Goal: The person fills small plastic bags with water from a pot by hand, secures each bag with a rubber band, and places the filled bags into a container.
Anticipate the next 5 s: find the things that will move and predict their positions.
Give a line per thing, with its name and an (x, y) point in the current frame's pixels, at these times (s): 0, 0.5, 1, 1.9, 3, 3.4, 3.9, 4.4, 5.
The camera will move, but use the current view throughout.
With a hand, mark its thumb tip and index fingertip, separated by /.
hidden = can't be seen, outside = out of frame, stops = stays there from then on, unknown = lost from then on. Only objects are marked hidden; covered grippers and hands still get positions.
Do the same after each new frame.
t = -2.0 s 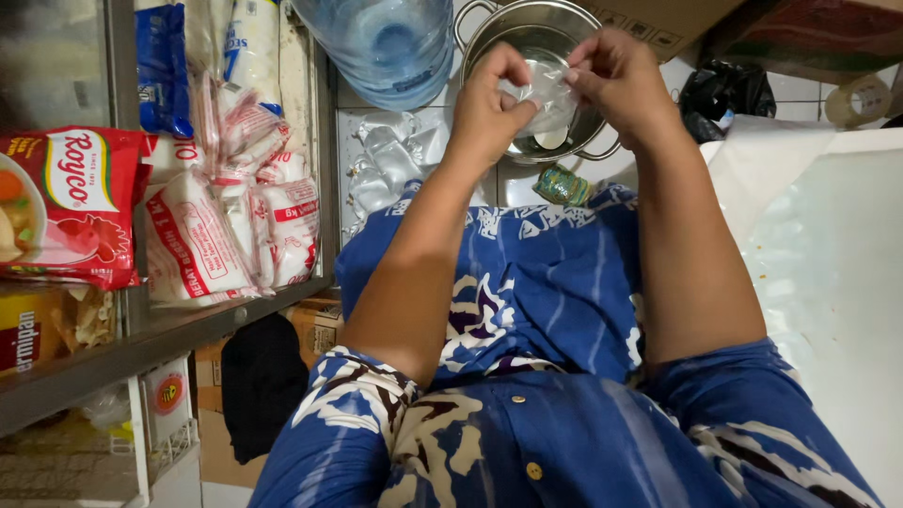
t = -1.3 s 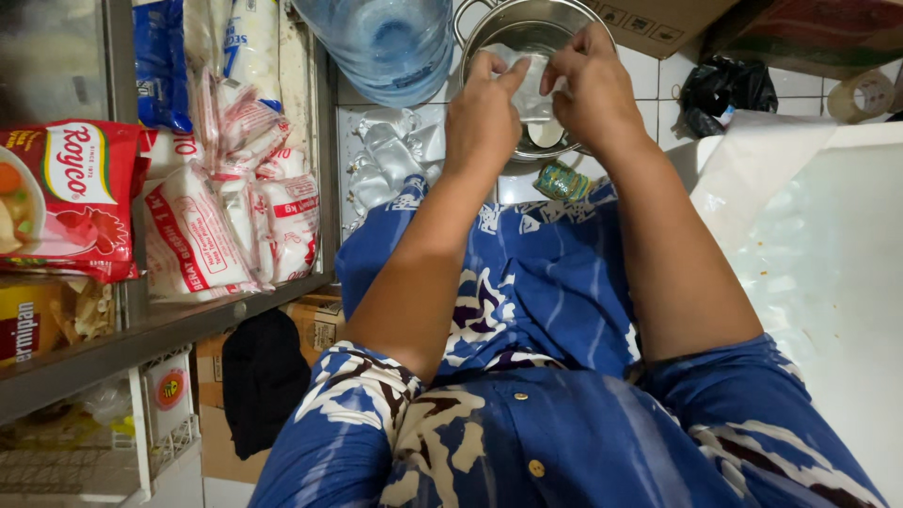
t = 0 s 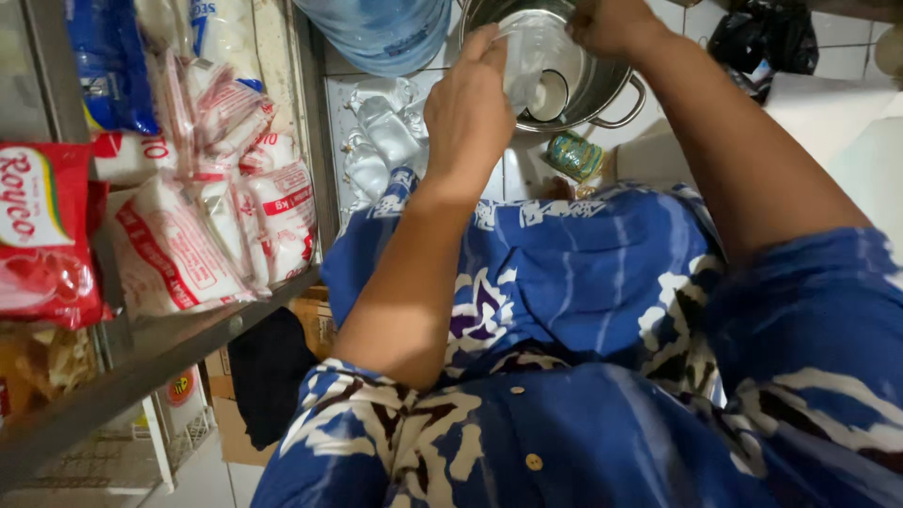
small clear plastic bag: (525, 59) (500, 55) (482, 58) (490, 56) (527, 31) outside (549, 19) (562, 15) (567, 20)
green and white enamel mug: (546, 95) (545, 93) (537, 89) (541, 82) outside outside outside outside outside
left hand: (487, 104)/(501, 51) (461, 112)/(485, 51) (455, 114)/(472, 50) (463, 113)/(476, 44) (508, 72)/(499, 9) (524, 37)/outside (528, 48)/outside (565, 41)/outside (553, 45)/outside
right hand: (553, 31)/(567, 32) (555, 103)/(578, 102) (552, 90)/(564, 89) (539, 100)/(562, 98) (636, 7)/(641, 32) outside outside outside/(690, 9) outside

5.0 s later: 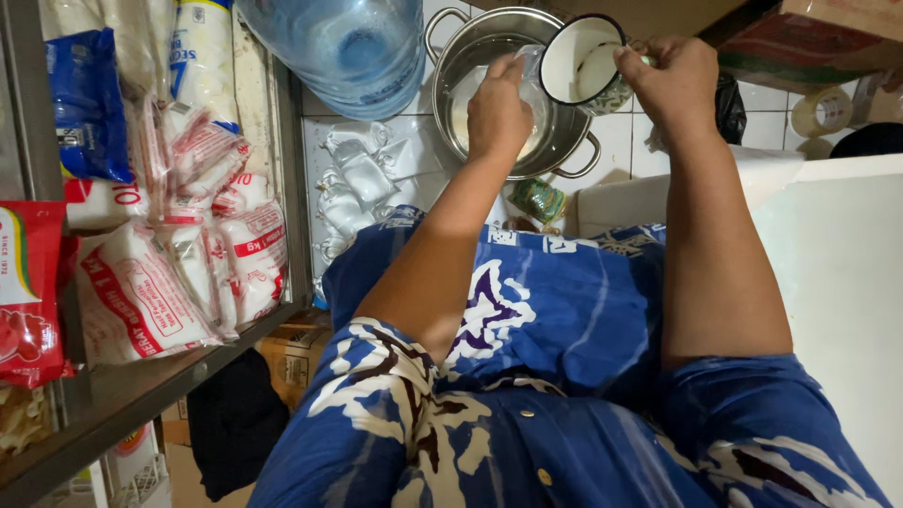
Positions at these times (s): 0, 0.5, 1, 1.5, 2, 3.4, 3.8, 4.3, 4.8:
small clear plastic bag: (532, 85) (533, 89) (533, 93) (536, 96) (538, 100) stops
green and white enamel mug: (587, 63) (590, 65) (589, 69) (591, 68) (592, 68) (572, 61) (564, 59) (578, 43) (551, 44)
left hand: (519, 105)/(527, 58) (520, 108)/(529, 58) (524, 111)/(531, 60) (528, 111)/(533, 65) (531, 113)/(535, 64) (535, 112)/(534, 65) (536, 115)/(535, 69) (538, 114)/(533, 62) (526, 119)/(530, 68)
right hand: (620, 59)/(632, 68) (617, 58)/(639, 60) (613, 64)/(640, 66) (609, 65)/(642, 60) (610, 66)/(639, 63) (581, 81)/(615, 73) (573, 89)/(606, 81) (578, 59)/(618, 79) (556, 93)/(582, 61)

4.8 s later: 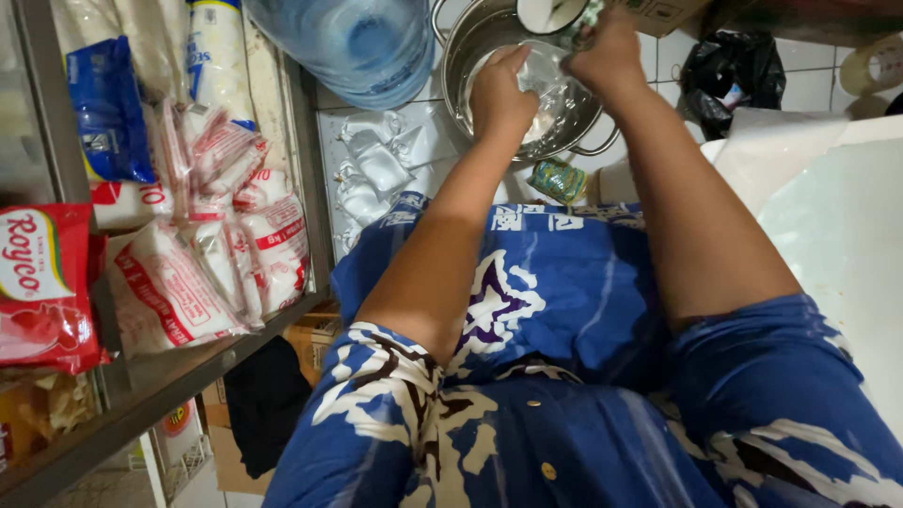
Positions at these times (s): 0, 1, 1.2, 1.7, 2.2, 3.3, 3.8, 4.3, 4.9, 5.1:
small clear plastic bag: (545, 82) (526, 52) (526, 54) (524, 54) (519, 57) (540, 67) (540, 71) (541, 73) stops
green and white enamel mug: (556, 14) (532, 122) (531, 116) (538, 106) (565, 28) (605, 12) (604, 21) stops
left hand: (532, 96)/(534, 42) (510, 86)/(512, 25) (510, 84)/(512, 24) (510, 84)/(506, 20) (512, 84)/(513, 18) (530, 78)/(525, 19) (534, 77)/(525, 19) (536, 82)/(530, 23) (535, 86)/(531, 27) (539, 81)/(534, 30)
right hand: (563, 66)/(589, 30) (527, 112)/(530, 104) (537, 141)/(534, 127) (534, 118)/(546, 114) (599, 41)/(602, 45) (652, 29)/(649, 39) (641, 38)/(650, 55) (636, 42)/(656, 56) (631, 39)/(644, 40) (630, 41)/(642, 45)

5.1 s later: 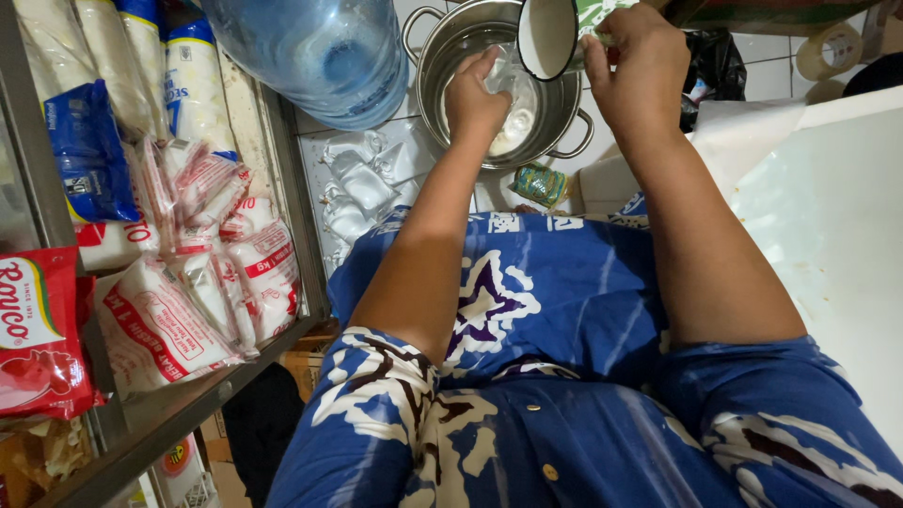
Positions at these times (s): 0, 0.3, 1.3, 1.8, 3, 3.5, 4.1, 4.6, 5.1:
small clear plastic bag: (515, 87) (517, 88) (515, 94) (507, 92) (480, 69) (486, 67) (513, 80) (506, 125) (521, 126)
green and white enamel mug: (563, 31) (560, 31) (550, 33) (557, 29) (512, 137) (510, 139) (510, 139) hidden hidden
left hand: (510, 92)/(501, 44) (509, 96)/(503, 40) (507, 97)/(500, 45) (498, 97)/(488, 54) (474, 93)/(463, 52) (479, 94)/(467, 52) (499, 103)/(488, 57) (512, 93)/(514, 62) (509, 98)/(509, 96)
right hand: (592, 48)/(603, 51) (585, 53)/(604, 64) (574, 58)/(585, 56) (597, 26)/(596, 38) (508, 148)/(516, 123) (498, 274)/(518, 344) (532, 365)/(523, 338) (530, 102)/(528, 100) (533, 102)/(541, 77)

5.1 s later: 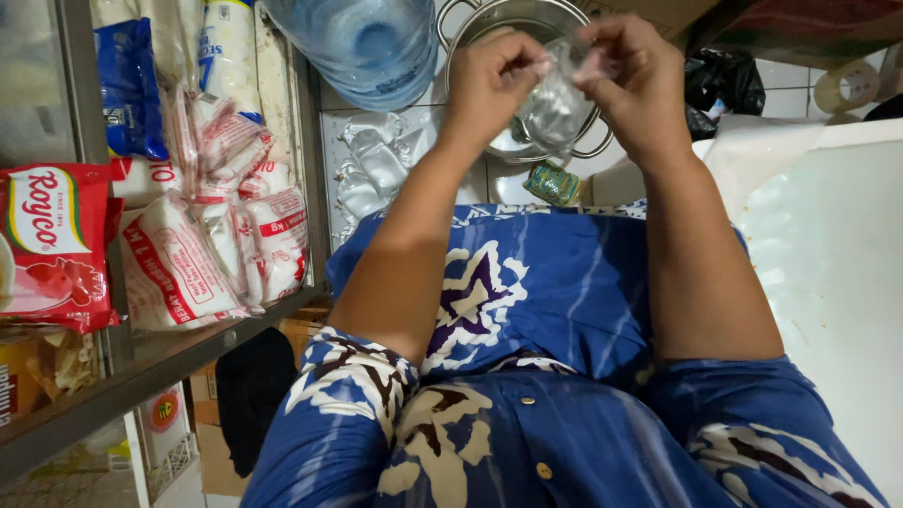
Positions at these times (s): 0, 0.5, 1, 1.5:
small clear plastic bag: (553, 107) (546, 122) (542, 131) (548, 136)
left hand: (545, 79)/(546, 75) (541, 100)/(531, 44) (544, 116)/(559, 91) (563, 120)/(566, 81)
right hand: (569, 84)/(580, 58) (561, 87)/(566, 87) (568, 101)/(557, 93) (552, 104)/(552, 100)

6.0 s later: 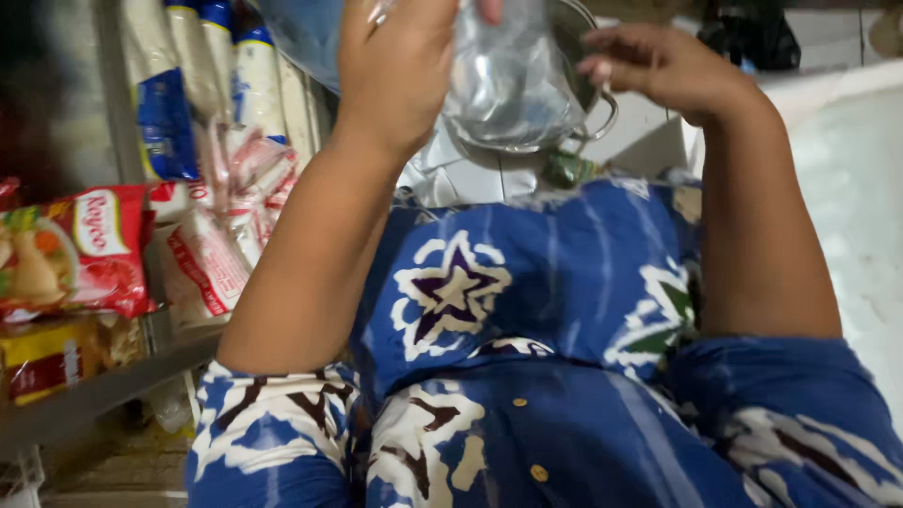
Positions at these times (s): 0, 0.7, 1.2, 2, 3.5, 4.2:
small clear plastic bag: hidden (493, 127) (486, 114) (494, 147) (487, 425) (459, 429)
thin rubber band: hidden hidden hidden hidden (493, 381) (515, 394)
right hand: (600, 84)/(578, 54) (575, 195)/(581, 199) (609, 189)/(597, 169) (600, 149)/(602, 155) (511, 404)/(463, 352) (530, 412)/(542, 394)

